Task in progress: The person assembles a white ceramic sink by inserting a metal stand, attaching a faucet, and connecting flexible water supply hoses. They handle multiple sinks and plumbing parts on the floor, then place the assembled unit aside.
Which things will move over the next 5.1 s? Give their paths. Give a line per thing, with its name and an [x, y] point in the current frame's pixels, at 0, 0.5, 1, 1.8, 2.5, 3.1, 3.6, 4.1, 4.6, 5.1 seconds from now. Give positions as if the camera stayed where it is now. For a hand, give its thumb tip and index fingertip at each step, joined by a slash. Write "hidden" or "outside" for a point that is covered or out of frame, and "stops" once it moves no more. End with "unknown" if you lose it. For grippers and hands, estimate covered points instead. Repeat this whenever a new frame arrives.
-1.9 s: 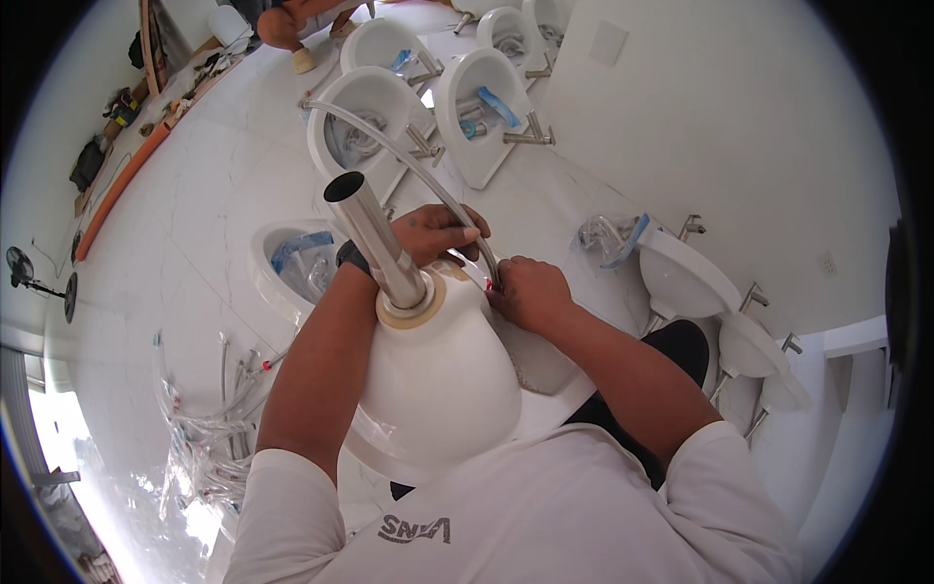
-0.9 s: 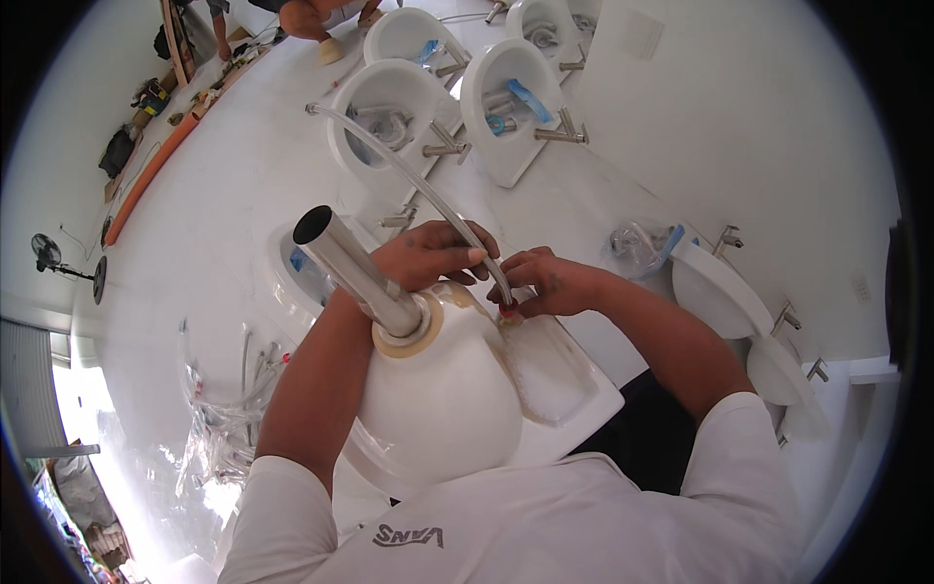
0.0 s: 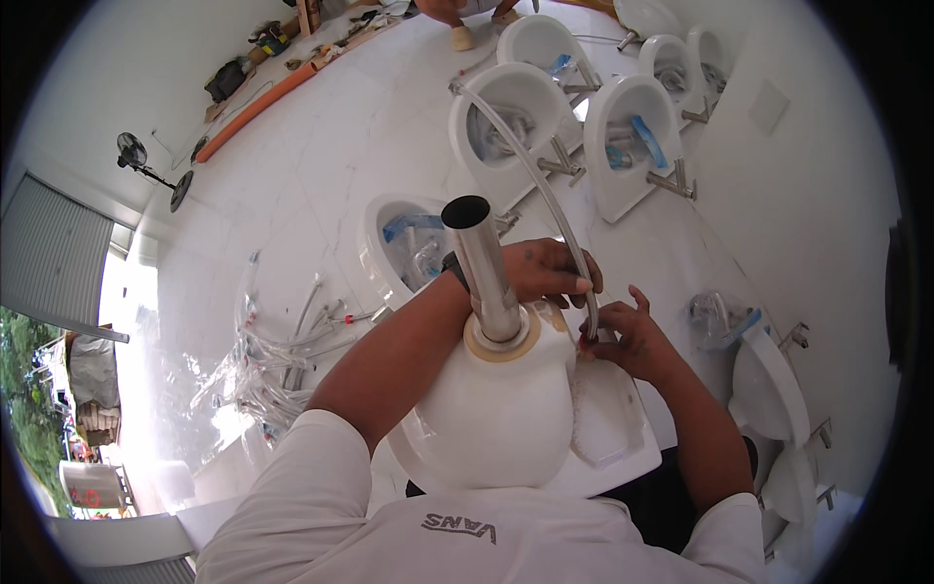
braided flexible supply hose: [540, 178] [540, 188] [547, 188] [554, 193] stops
left hand: [591, 289]/[596, 287] [590, 284]/[593, 286] [591, 283]/[595, 286] [592, 277]/[599, 270] [594, 262]/[593, 261] [594, 269]/[593, 264] [595, 270]/[594, 265] [595, 269]/[595, 268] stops
right hand: [590, 356]/[587, 340] [591, 358]/[587, 330] [596, 352]/[589, 334] [587, 314]/[596, 275] [586, 311]/[600, 302] [585, 308]/[595, 305] [587, 307]/[592, 305] [578, 320]/[589, 295] [592, 354]/[588, 323] [590, 355]/[586, 328]

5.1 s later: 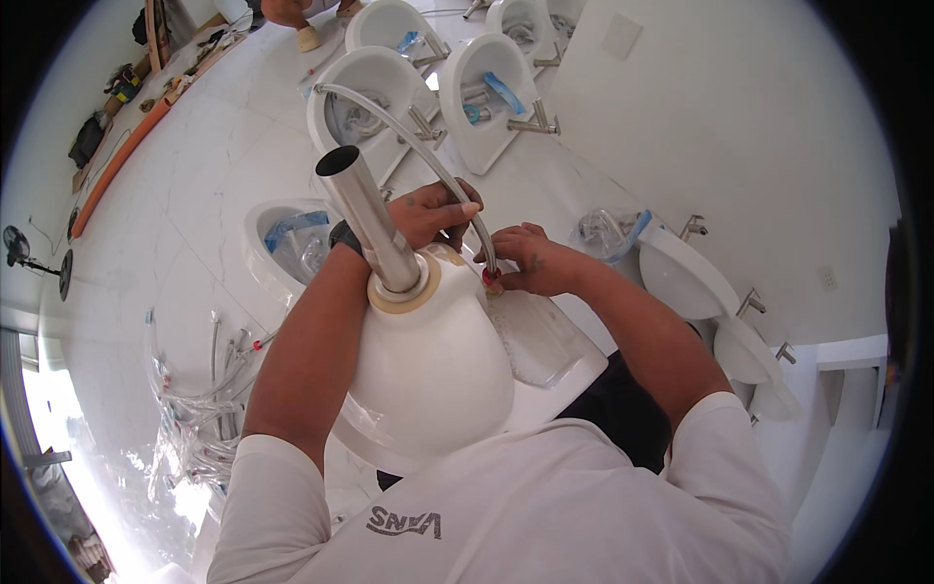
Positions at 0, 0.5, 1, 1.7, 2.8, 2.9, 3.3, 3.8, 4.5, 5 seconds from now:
white ceramic sink with faucet: [441, 362] [442, 361] [444, 364] [445, 360] [443, 351] [443, 351] [432, 347] [425, 355] [445, 291] [501, 249]
braided flexible supply hose: [426, 155] [425, 157] [414, 163] [410, 171] [429, 168] [432, 171] [586, 337] stops
left hand: [481, 206]/[478, 212] [481, 208]/[479, 217] [481, 212]/[481, 224] [477, 208]/[475, 219] [476, 215]/[466, 222] [474, 216]/[466, 222] [352, 238]/[343, 225] [313, 360]/[338, 349] [337, 286]/[350, 249] [578, 315]/[493, 190]
right hand: [498, 292]/[486, 269] [502, 293]/[490, 275] [499, 293]/[489, 273] [495, 294]/[497, 274] [542, 339]/[539, 302] [540, 336]/[536, 304] [542, 333]/[534, 304] [543, 337]/[533, 306] [538, 332]/[534, 302] [513, 285]/[491, 271]

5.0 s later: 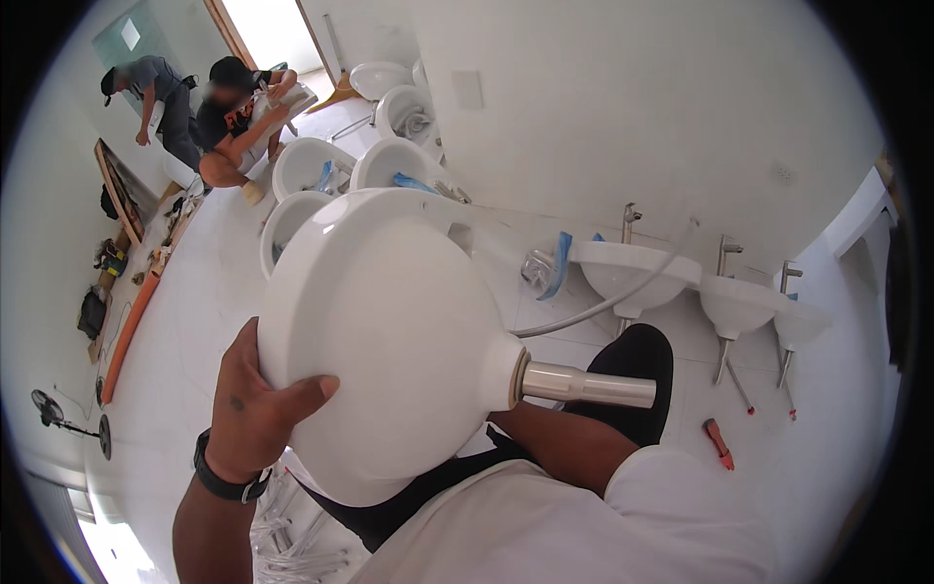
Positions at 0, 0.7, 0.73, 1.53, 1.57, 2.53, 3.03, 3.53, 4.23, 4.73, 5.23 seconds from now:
white ceramic sink with faucet: [387, 343] [428, 309] [428, 307] [480, 299] [483, 304] [472, 314] [475, 315] [471, 318] [468, 302] [473, 286] [466, 296]
braided flexible supply hose: [620, 298] [620, 298] [620, 298] [620, 298] [620, 298] [620, 298] [620, 298] [620, 298] [529, 369] [490, 408] [508, 423]
left hand: [336, 387]/[307, 324] [391, 342]/[365, 271] [392, 337]/[369, 268] [467, 296]/[469, 261] [470, 300]/[472, 265] [492, 334]/[502, 306] [495, 338]/[501, 312] [480, 334]/[490, 315] [489, 312]/[494, 287] [492, 289]/[493, 264] [493, 309]/[493, 284]
right hand: [444, 360]/[428, 354] [582, 395]/[570, 395] [581, 385]/[569, 376] [451, 378]/[480, 355] [451, 379]/[480, 358] [458, 377]/[464, 379] [462, 377]/[467, 377] [457, 374]/[465, 380] [531, 409]/[534, 398] [482, 421]/[486, 416] [573, 325]/[576, 339]

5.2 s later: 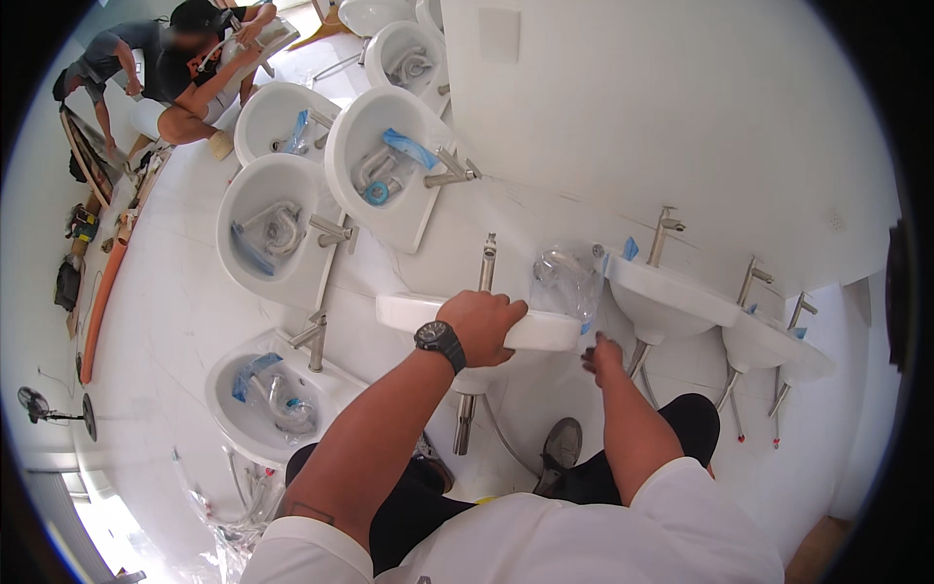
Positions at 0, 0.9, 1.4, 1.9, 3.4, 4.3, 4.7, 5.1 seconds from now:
white ceramic sink with faucet: [476, 328] [475, 337] [471, 343] [476, 347] [501, 267] [502, 259] [514, 259] [503, 271]
clear plastic bag of drain parts with blue top: [568, 280] [546, 256] [479, 329] [549, 223] stops
left hand: [509, 349]/[512, 316] [498, 389]/[504, 360] [492, 407]/[504, 378] [448, 373]/[414, 341] [469, 236]/[451, 244] [416, 265]/[389, 257] [235, 439]/[217, 413] [243, 458]/[231, 427]
right hand: [584, 336]/[584, 347] [592, 257]/[584, 250] [548, 353]/[519, 333] [500, 413]/[500, 372] [543, 302]/[539, 274] [536, 297]/[546, 247] [596, 307]/[610, 268] [524, 389]/[530, 346]

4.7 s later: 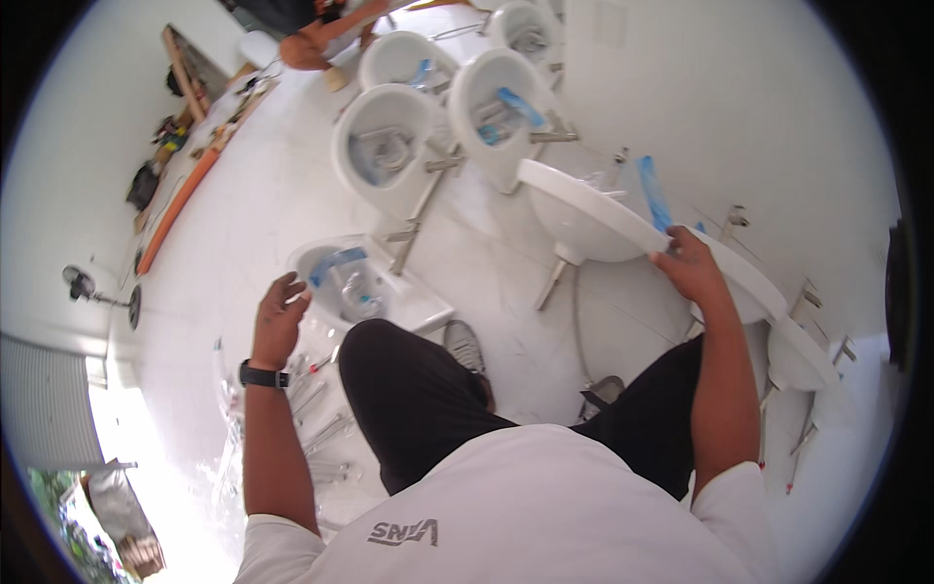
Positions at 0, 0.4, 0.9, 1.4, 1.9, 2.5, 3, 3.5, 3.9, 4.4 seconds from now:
white ceramic sink with faucet: [362, 289] [362, 289] [365, 297] [364, 306] [438, 342] outside outside [787, 558] [790, 530] [797, 518]
left hand: [310, 293]/[298, 273] [300, 332]/[299, 301] [305, 276]/[299, 282] [294, 293]/[290, 291] [296, 329]/[299, 289] outside outside [751, 567]/[731, 560] [751, 550]/[734, 547] [761, 529]/[745, 529]
right hand: [654, 258]/[671, 232] [583, 305]/[594, 275] [396, 335]/[416, 358] [397, 353]/[428, 364] [486, 469]/[536, 461] outside unknown

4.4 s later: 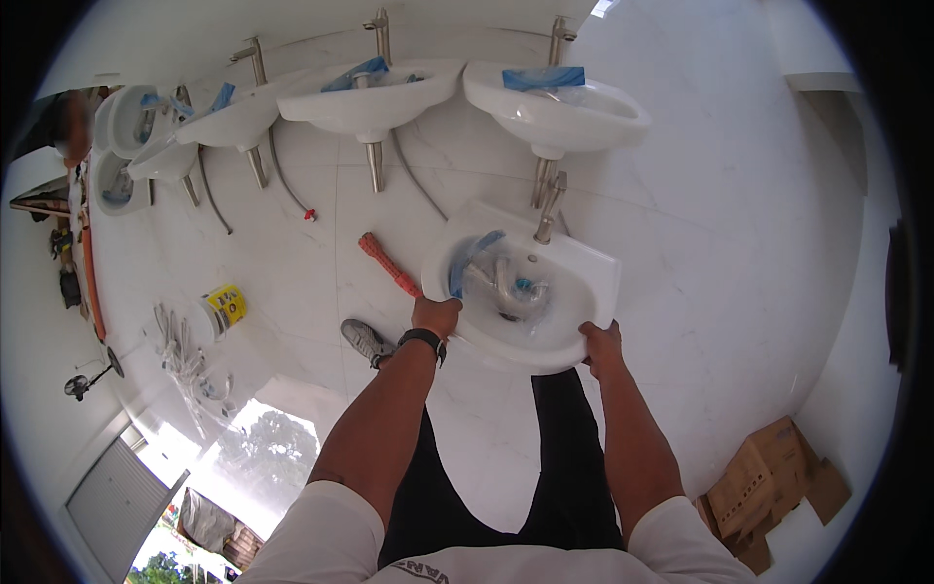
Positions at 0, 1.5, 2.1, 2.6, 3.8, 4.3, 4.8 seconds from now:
white ceramic sink with faucet: [520, 289] [448, 246] [452, 244] [453, 238] [467, 217] stops
left hand: [457, 304]/[442, 303] [384, 260]/[374, 271] [394, 261]/[375, 268] [393, 255]/[382, 268] [343, 539]/[339, 533] [282, 504]/[287, 496] [218, 487]/[224, 481]
right hand: [583, 326]/[595, 318] [509, 271]/[531, 269] [517, 267]/[536, 265] [524, 260]/[540, 264] [485, 523]/[503, 499] [446, 512]/[459, 498] [332, 464]/[350, 445]

